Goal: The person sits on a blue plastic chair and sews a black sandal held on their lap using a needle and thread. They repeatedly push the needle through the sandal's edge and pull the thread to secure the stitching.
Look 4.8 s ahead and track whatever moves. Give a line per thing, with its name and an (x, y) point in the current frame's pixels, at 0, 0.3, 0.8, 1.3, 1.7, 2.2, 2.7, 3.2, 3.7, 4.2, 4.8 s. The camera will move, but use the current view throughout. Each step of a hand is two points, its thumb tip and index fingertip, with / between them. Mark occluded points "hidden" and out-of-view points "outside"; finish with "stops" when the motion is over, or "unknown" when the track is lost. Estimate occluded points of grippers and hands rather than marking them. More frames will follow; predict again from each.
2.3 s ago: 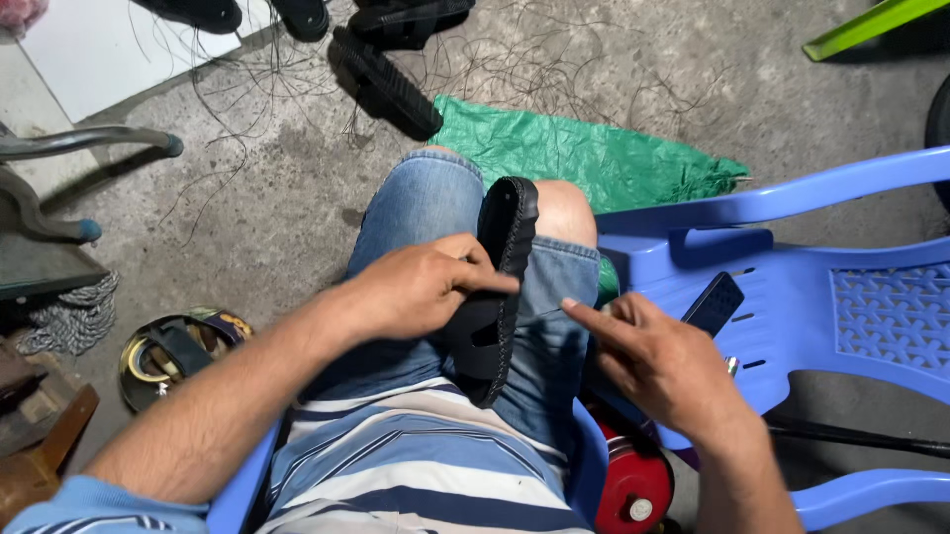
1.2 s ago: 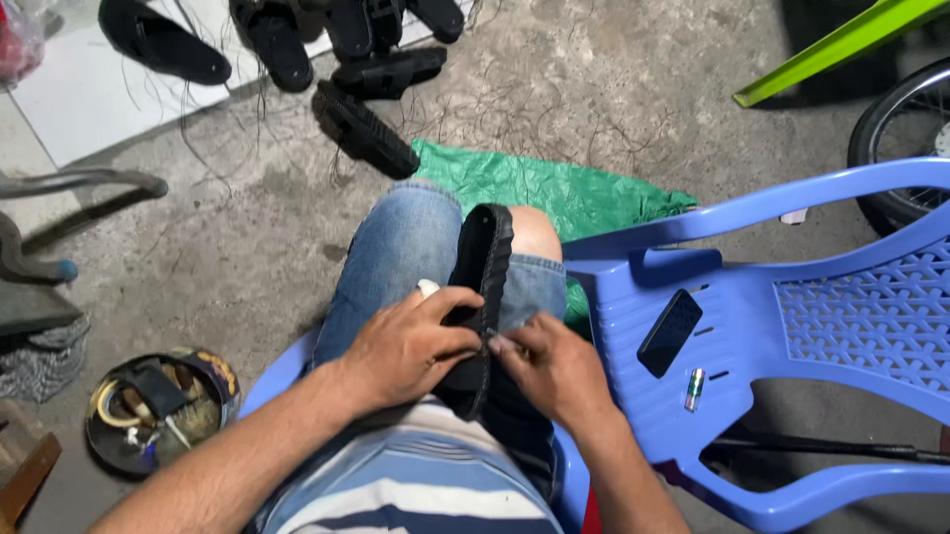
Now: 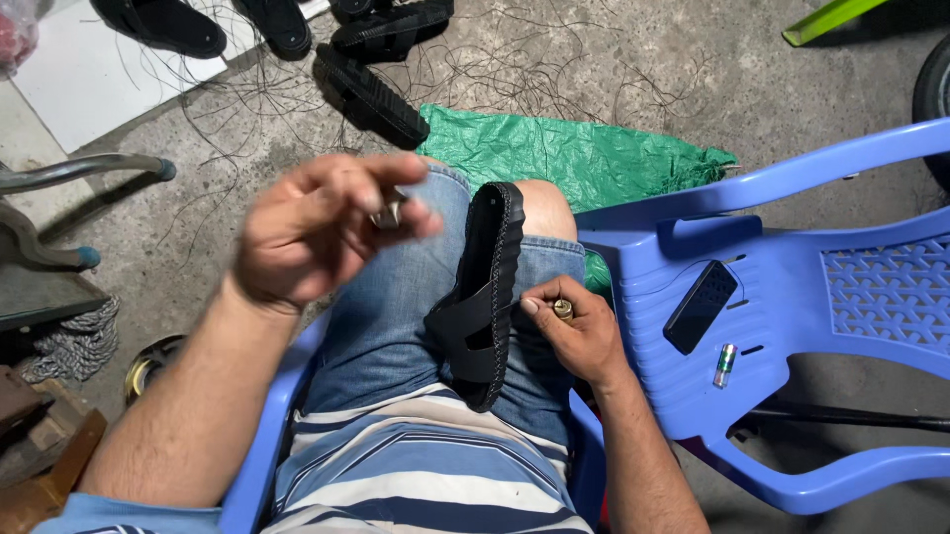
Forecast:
sewing awl with brass-coloured handle: (561, 309) (566, 314) (580, 310) (536, 298) (532, 297) (529, 297) (530, 305) (621, 301) (568, 314) (687, 269) (555, 312)
left hand: (368, 200)/(393, 212) (459, 298)/(481, 277) (428, 278)/(442, 273) (474, 331)/(482, 276) (484, 323)/(488, 282) (423, 313)/(432, 304) (475, 286)/(489, 273) (471, 296)/(510, 287) (512, 307)/(512, 301) (483, 326)/(483, 322) (444, 291)/(443, 298)
right hand: (524, 304)/(524, 295) (528, 307)/(523, 300) (549, 307)/(544, 288) (539, 329)/(511, 307) (540, 325)/(508, 306) (518, 323)/(503, 306) (512, 324)/(506, 302) (600, 343)/(566, 291) (538, 309)/(547, 301) (674, 309)/(671, 312) (521, 307)/(521, 298)

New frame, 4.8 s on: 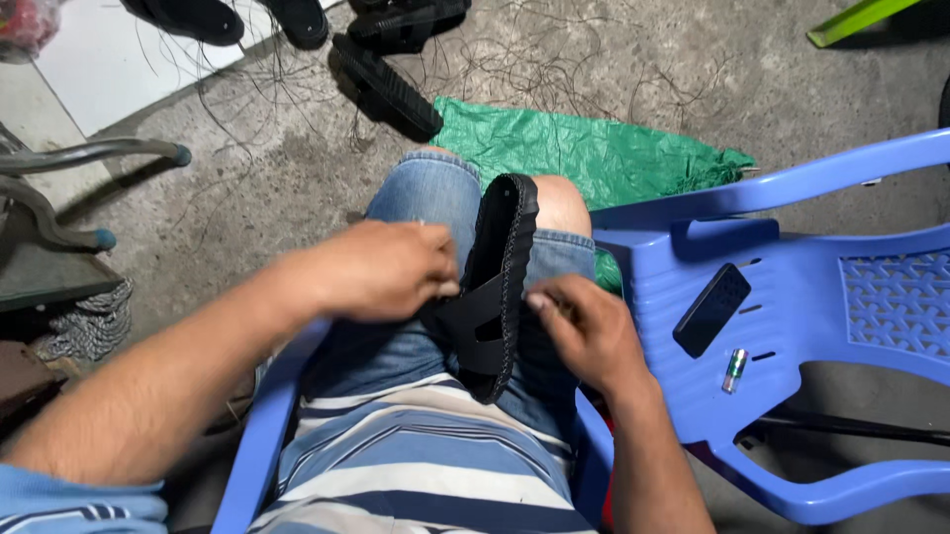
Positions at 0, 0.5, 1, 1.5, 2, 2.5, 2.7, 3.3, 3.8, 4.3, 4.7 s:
sewing awl with brass-coloured handle: (564, 306) (573, 311) (583, 361) (552, 288) (547, 281) (540, 286) (535, 278) (544, 296) (540, 296) (542, 295) (627, 290)
left hand: (452, 280)/(451, 288) (470, 288)/(493, 264) (380, 239)/(410, 237) (490, 328)/(493, 239) (500, 319)/(500, 245) (509, 316)/(513, 248) (505, 311)/(512, 244) (426, 322)/(427, 316) (425, 307)/(439, 304) (485, 299)/(501, 275) (457, 294)/(522, 286)
right hand: (530, 300)/(530, 290) (532, 301)/(527, 293) (547, 366)/(538, 349) (558, 322)/(530, 296) (551, 308)/(520, 290) (546, 307)/(525, 296) (532, 298)/(521, 291) (537, 319)/(523, 307) (531, 317)/(521, 307) (532, 319)/(520, 306) (617, 337)/(579, 286)

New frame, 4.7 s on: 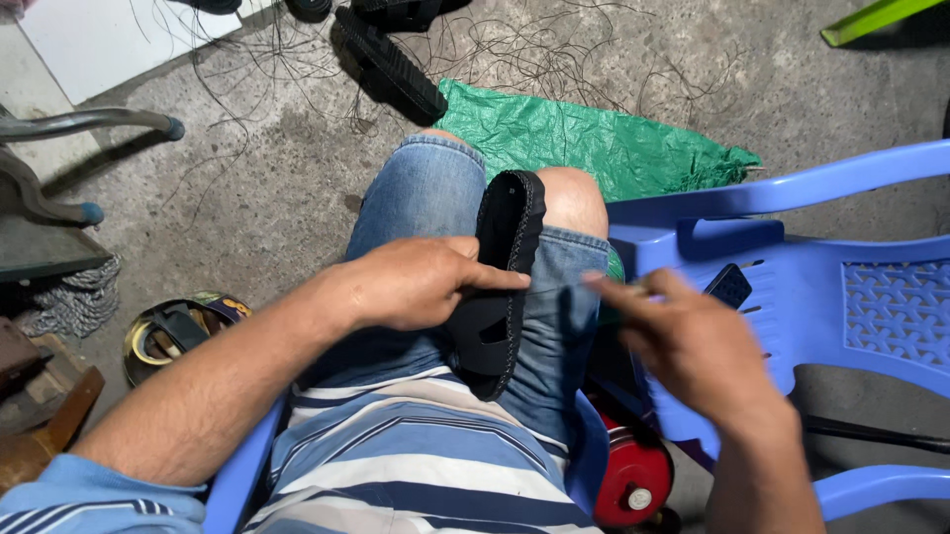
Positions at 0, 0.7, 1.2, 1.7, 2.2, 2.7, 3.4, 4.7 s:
sewing awl with brass-coloured handle: (635, 291) (811, 305) outside (578, 297) (583, 303) (632, 255) (549, 279) (545, 289)
left hand: (462, 287)/(529, 282) (499, 321)/(504, 313) (459, 336)/(479, 333) (461, 254)/(479, 275) (475, 280)/(492, 260) (320, 164)/(344, 188) (486, 308)/(480, 285) (473, 286)/(523, 273)
right hand: (621, 338)/(586, 284) (540, 307)/(543, 307) (934, 303)/(942, 282) (544, 293)/(542, 286) (542, 294)/(538, 288) (636, 270)/(620, 237) (549, 303)/(523, 291) (528, 316)/(521, 288)

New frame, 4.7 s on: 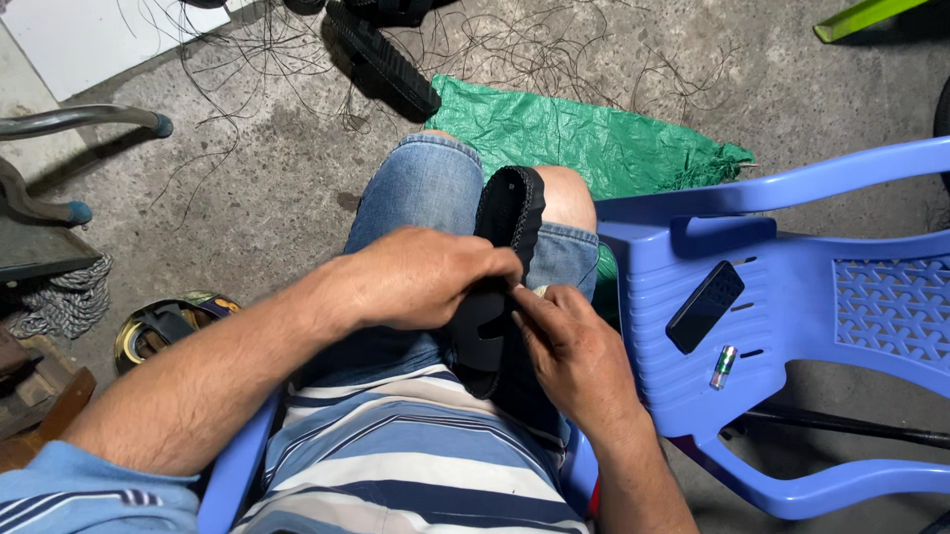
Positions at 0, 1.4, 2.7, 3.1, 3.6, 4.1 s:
sewing awl with brass-coloured handle: (539, 292) (905, 321) (576, 312) (623, 298) (545, 274) (544, 286)
left hand: (466, 291)/(516, 277) (483, 314)/(487, 310) (462, 263)/(487, 249) (407, 268)/(416, 247) (480, 304)/(479, 280) (504, 317)/(504, 310)
right hand: (522, 320)/(514, 291) outside (531, 304)/(528, 297) (618, 334)/(593, 297) (549, 302)/(521, 284) (547, 320)/(523, 293)

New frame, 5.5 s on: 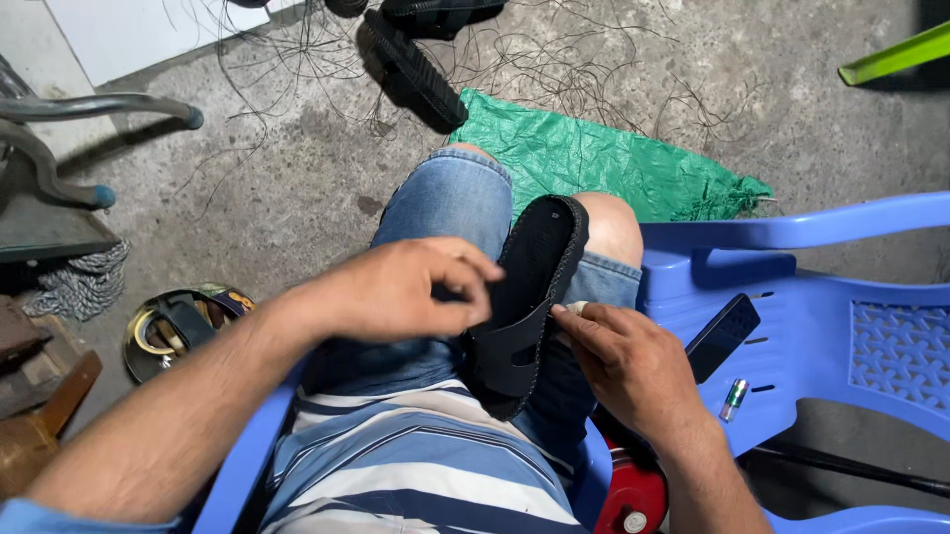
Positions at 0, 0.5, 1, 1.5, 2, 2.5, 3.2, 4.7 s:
black sandal with stitched edge: (524, 304) (532, 304) (535, 309) (534, 309) (531, 311) (543, 318) (528, 307) (544, 324)
sewing awl with brass-coloured handle: (573, 309) (575, 313) (647, 325) (596, 319) outside (592, 329) (598, 337) (701, 367)
left hand: (473, 317)/(483, 323) (523, 311)/(546, 289) (555, 339)/(573, 302) (531, 350)/(536, 340) (508, 357)/(519, 352) (501, 310)/(512, 329) (502, 293)/(533, 284) (525, 383)/(541, 293)
right hand: (568, 337)/(553, 311) (571, 342)/(551, 318) (647, 369)/(607, 320) (567, 328)/(568, 329) outside (562, 325)/(562, 320) (561, 324)/(559, 317) (680, 338)/(704, 322)

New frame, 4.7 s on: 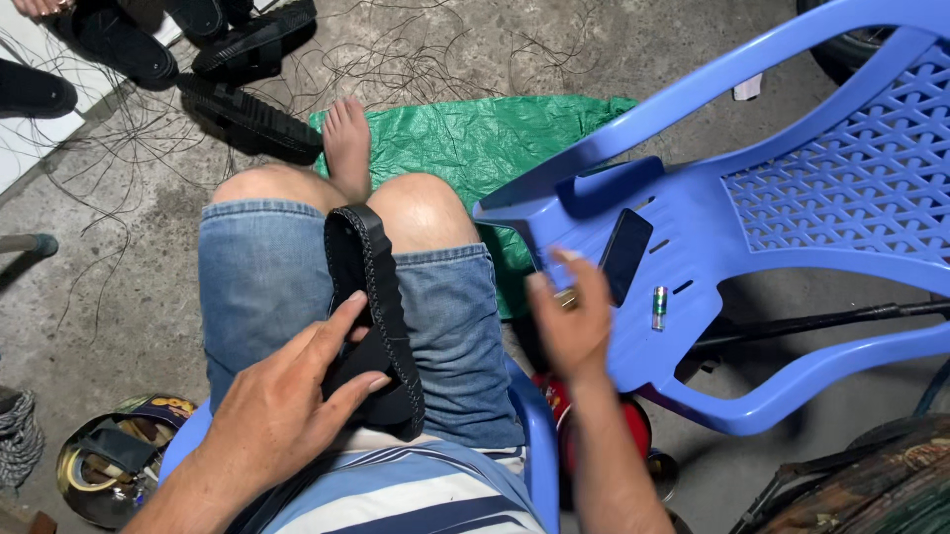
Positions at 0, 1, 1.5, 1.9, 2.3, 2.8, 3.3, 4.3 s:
sewing awl with brass-coloured handle: (566, 298) (459, 336) (407, 306) (413, 313) (408, 309) (406, 310) (474, 299) (569, 227)
left hand: (376, 385)/(359, 293) (366, 353)/(354, 315) (351, 345)/(352, 324) (372, 349)/(370, 328) (312, 369)/(314, 361) (349, 312)/(361, 300) (364, 340)/(381, 295) (363, 348)/(368, 337)
right hand: (538, 279)/(554, 256) (439, 346)/(435, 328) (410, 335)/(386, 326) (421, 341)/(388, 323) (408, 341)/(387, 326) (397, 337)/(385, 320) (486, 338)/(433, 300) (573, 260)/(571, 260)

